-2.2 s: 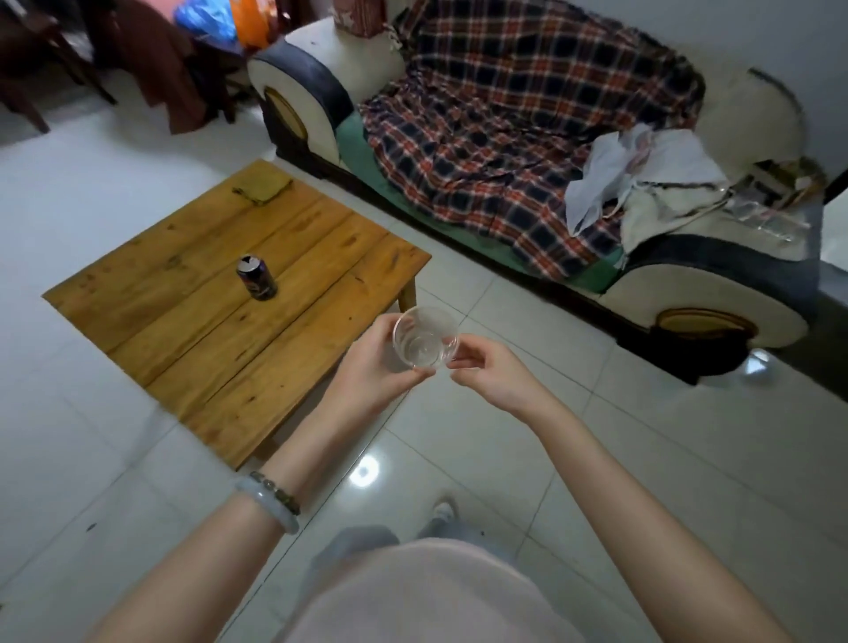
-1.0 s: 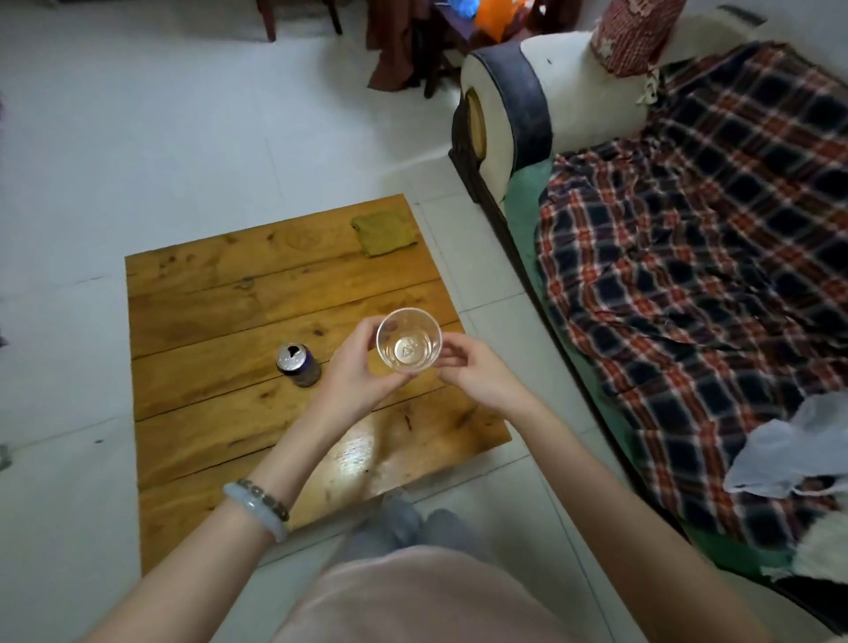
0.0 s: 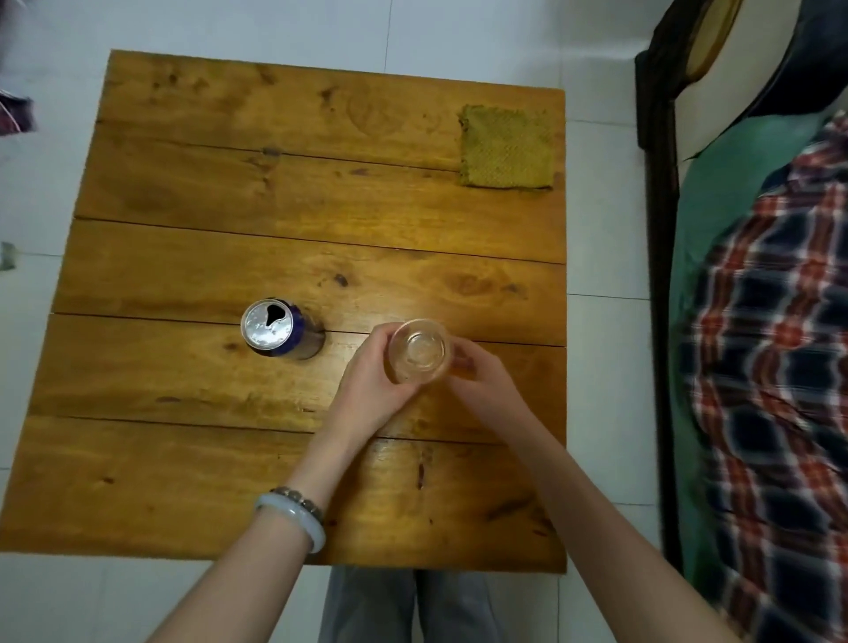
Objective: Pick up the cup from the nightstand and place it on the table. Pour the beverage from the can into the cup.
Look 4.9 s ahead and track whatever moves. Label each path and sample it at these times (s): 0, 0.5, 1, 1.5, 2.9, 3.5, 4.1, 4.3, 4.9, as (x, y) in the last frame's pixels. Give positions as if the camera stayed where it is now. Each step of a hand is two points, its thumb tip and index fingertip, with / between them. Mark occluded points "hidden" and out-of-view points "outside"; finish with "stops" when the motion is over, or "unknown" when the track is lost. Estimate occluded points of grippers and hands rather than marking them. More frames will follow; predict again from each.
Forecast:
blue Pepsi can: (281, 330) (281, 330) (281, 330) (281, 330) (264, 321) (392, 332) (491, 349) (481, 351) (465, 348)
left hand: (439, 378)/(413, 330) (427, 367)/(406, 324) (384, 408)/(355, 335) (268, 388)/(224, 338) (275, 370)/(234, 287) (372, 388)/(354, 311) (475, 410)/(476, 355) (454, 390)/(477, 371) (450, 385)/(467, 377)
right hand: (438, 375)/(430, 339) (434, 372)/(424, 336) (470, 372)/(457, 323) (307, 371)/(308, 313) (277, 371)/(282, 287) (354, 374)/(384, 296) (465, 395)/(473, 318) (459, 395)/(466, 331) (446, 385)/(458, 337)

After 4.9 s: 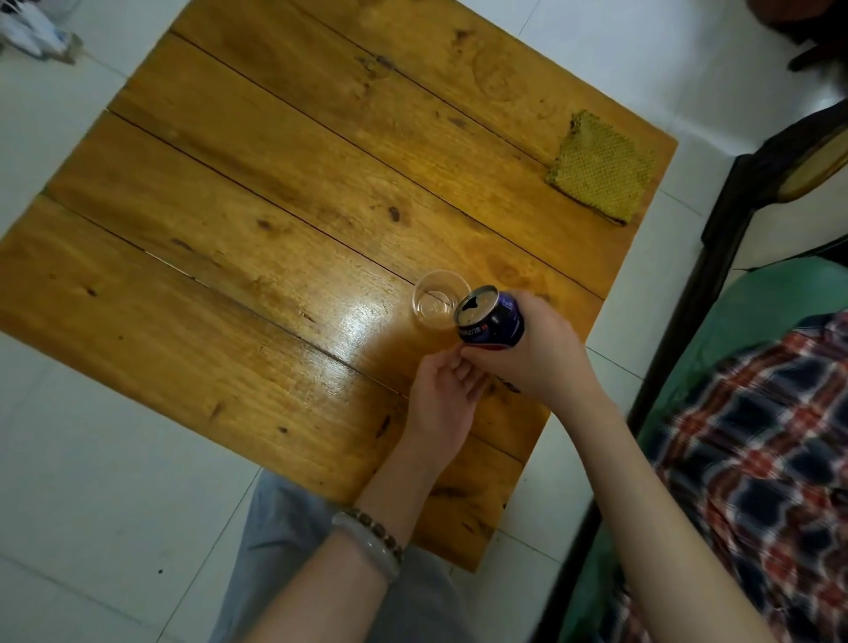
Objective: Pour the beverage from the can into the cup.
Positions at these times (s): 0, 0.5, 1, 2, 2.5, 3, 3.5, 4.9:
right hand: (460, 347)/(488, 311) (457, 347)/(491, 309) (459, 348)/(494, 311) (456, 344)/(493, 303) (456, 348)/(493, 306) (456, 350)/(493, 305) (459, 349)/(497, 302) (460, 343)/(498, 295)

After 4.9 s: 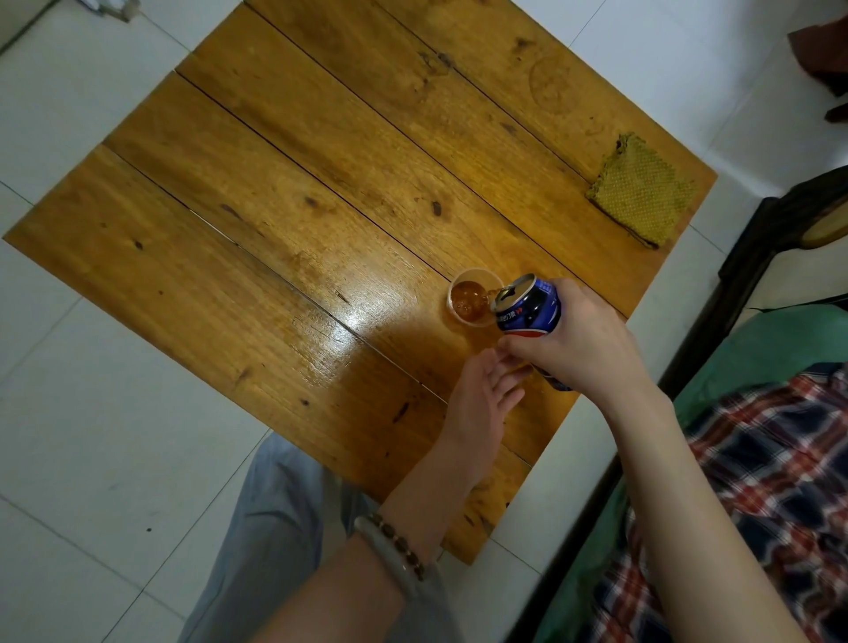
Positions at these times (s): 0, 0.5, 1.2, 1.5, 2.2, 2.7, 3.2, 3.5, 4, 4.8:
blue Pepsi can: (531, 321) (534, 321) (535, 321) (535, 321) (537, 320) (537, 321) (534, 320) (535, 319) (535, 318) (409, 217)
left hand: (497, 359)/(522, 346) (496, 360)/(525, 347) (500, 358)/(529, 345) (498, 361)/(528, 346) (503, 364)/(532, 345) (504, 366)/(530, 346) (498, 363)/(530, 348) (502, 364)/(529, 349) (498, 361)/(527, 345) (357, 257)/(381, 217)
right hand: (496, 339)/(536, 298) (499, 337)/(539, 294) (500, 338)/(540, 295) (500, 338)/(542, 294) (502, 339)/(543, 294) (500, 341)/(544, 292) (500, 339)/(544, 293) (500, 338)/(541, 291) (498, 338)/(541, 291) (358, 248)/(411, 184)

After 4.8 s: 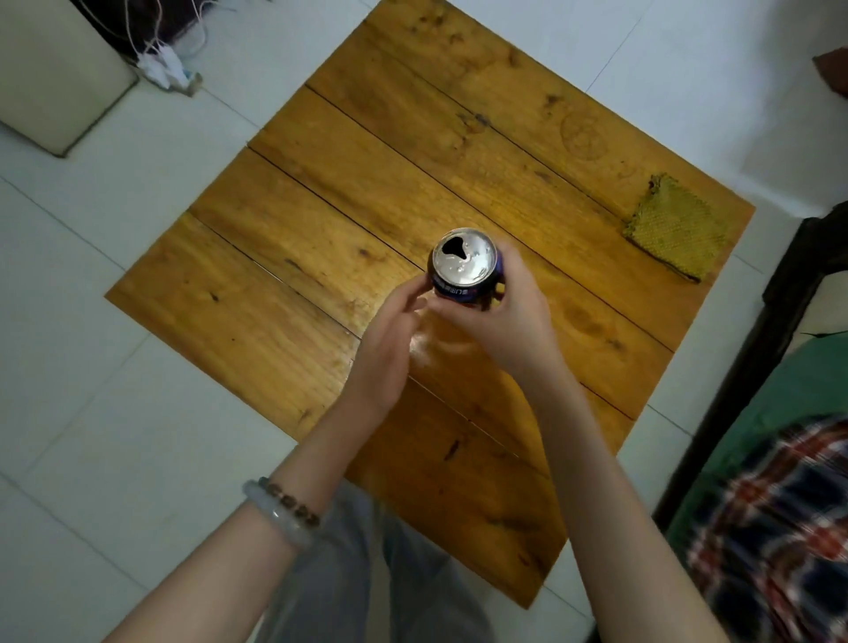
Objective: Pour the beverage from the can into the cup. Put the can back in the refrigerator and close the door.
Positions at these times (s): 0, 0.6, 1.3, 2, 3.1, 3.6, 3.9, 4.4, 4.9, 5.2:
blue Pepsi can: (465, 272) (444, 285) (441, 288) (434, 284) hidden hidden hidden hidden hidden hidden
left hand: (420, 310)/(440, 272) (404, 315)/(422, 280) (440, 331)/(418, 276) (455, 312)/(418, 266) unknown
right hand: (423, 303)/(466, 242) (410, 304)/(449, 266) (448, 350)/(461, 296) (457, 345)/(456, 297) outside unknown

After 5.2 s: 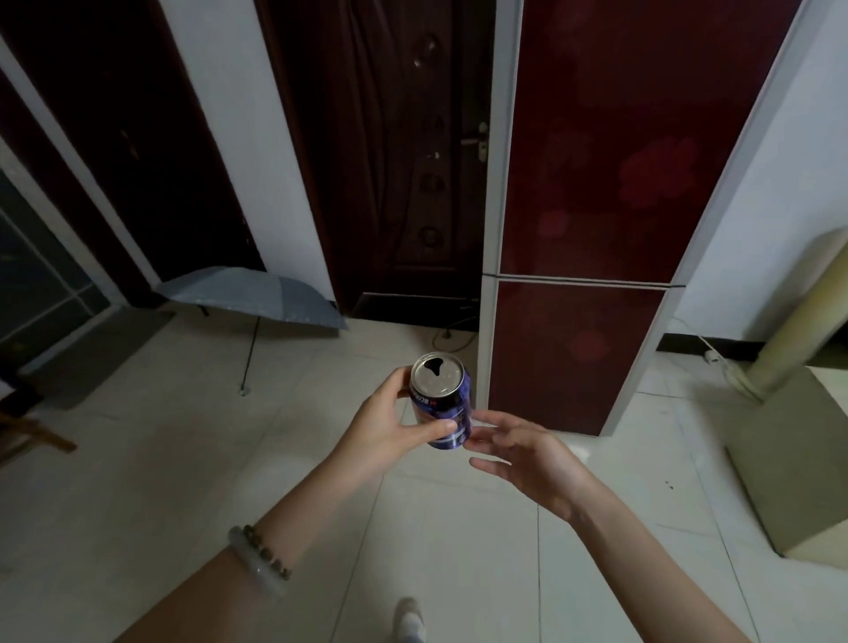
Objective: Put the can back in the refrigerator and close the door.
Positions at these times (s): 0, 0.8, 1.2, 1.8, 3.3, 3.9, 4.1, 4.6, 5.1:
blue Pepsi can: (440, 399) (425, 227) (443, 176) (449, 158) (440, 150) (494, 179) (521, 188) (618, 198) (785, 156)
dark red refrigerator door: (629, 139) (629, 139) (629, 139) (629, 139) (617, 107) (651, 139) (722, 131) (821, 138) outside
left hand: (457, 425)/(437, 370) (432, 248)/(426, 224) (450, 192)/(446, 178) (455, 173)/(453, 162) (447, 168)/(450, 157) (504, 204)/(510, 186) (528, 213)/(541, 195) (626, 235)/(646, 210) (783, 193)/(806, 179)
right hand: (491, 448)/(465, 422) (462, 266)/(448, 260) (472, 213)/(461, 212) (474, 193)/(467, 188) (485, 151)/(496, 157) (567, 195)/(569, 184) (625, 212)/(632, 191) (794, 286)/outside outside

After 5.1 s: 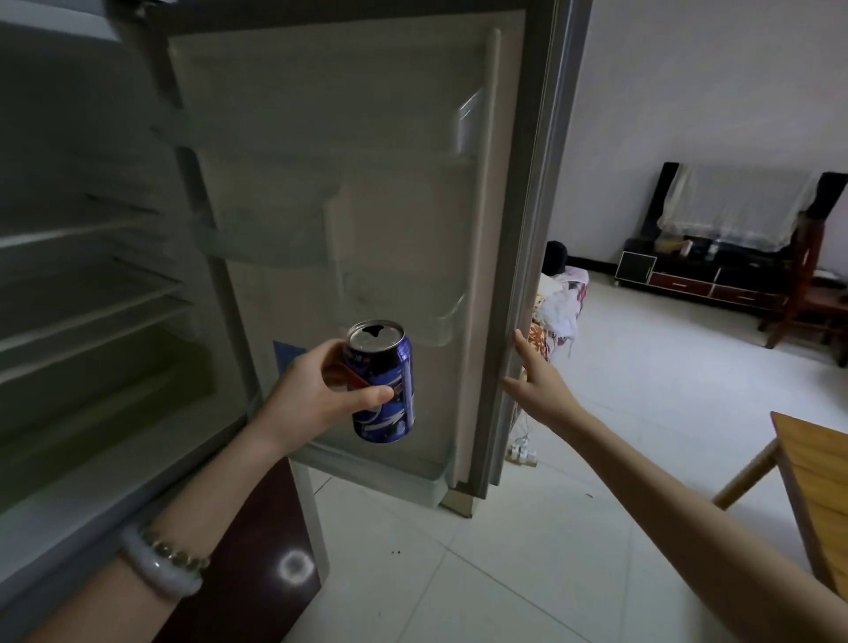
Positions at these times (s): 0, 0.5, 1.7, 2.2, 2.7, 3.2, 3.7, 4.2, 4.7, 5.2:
blue Pepsi can: (380, 381) (442, 272) (461, 233) (466, 240) (466, 240) (466, 240) (466, 240) (466, 240) hidden hidden
dark red refrigerator door: (371, 252) (369, 234) (401, 223) (401, 223) (410, 230) (423, 234) (429, 251) (360, 316) (215, 320) (57, 274)
left hand: (389, 398)/(377, 354) (439, 297)/(417, 274) (444, 249)/(422, 239) (437, 259)/(388, 233) (508, 309)/(477, 276) (507, 312)/(471, 282) (454, 382)/(423, 333) (323, 624)/(279, 551) outside/(153, 600) outside
right hand: (500, 380)/(515, 327) (506, 330)/(517, 293) (513, 323)/(514, 282) (518, 322)/(514, 282) (520, 323)/(514, 283) (529, 335)/(518, 292) (554, 372)/(528, 337) (484, 447)/(442, 426) (245, 538)/(167, 555) outside

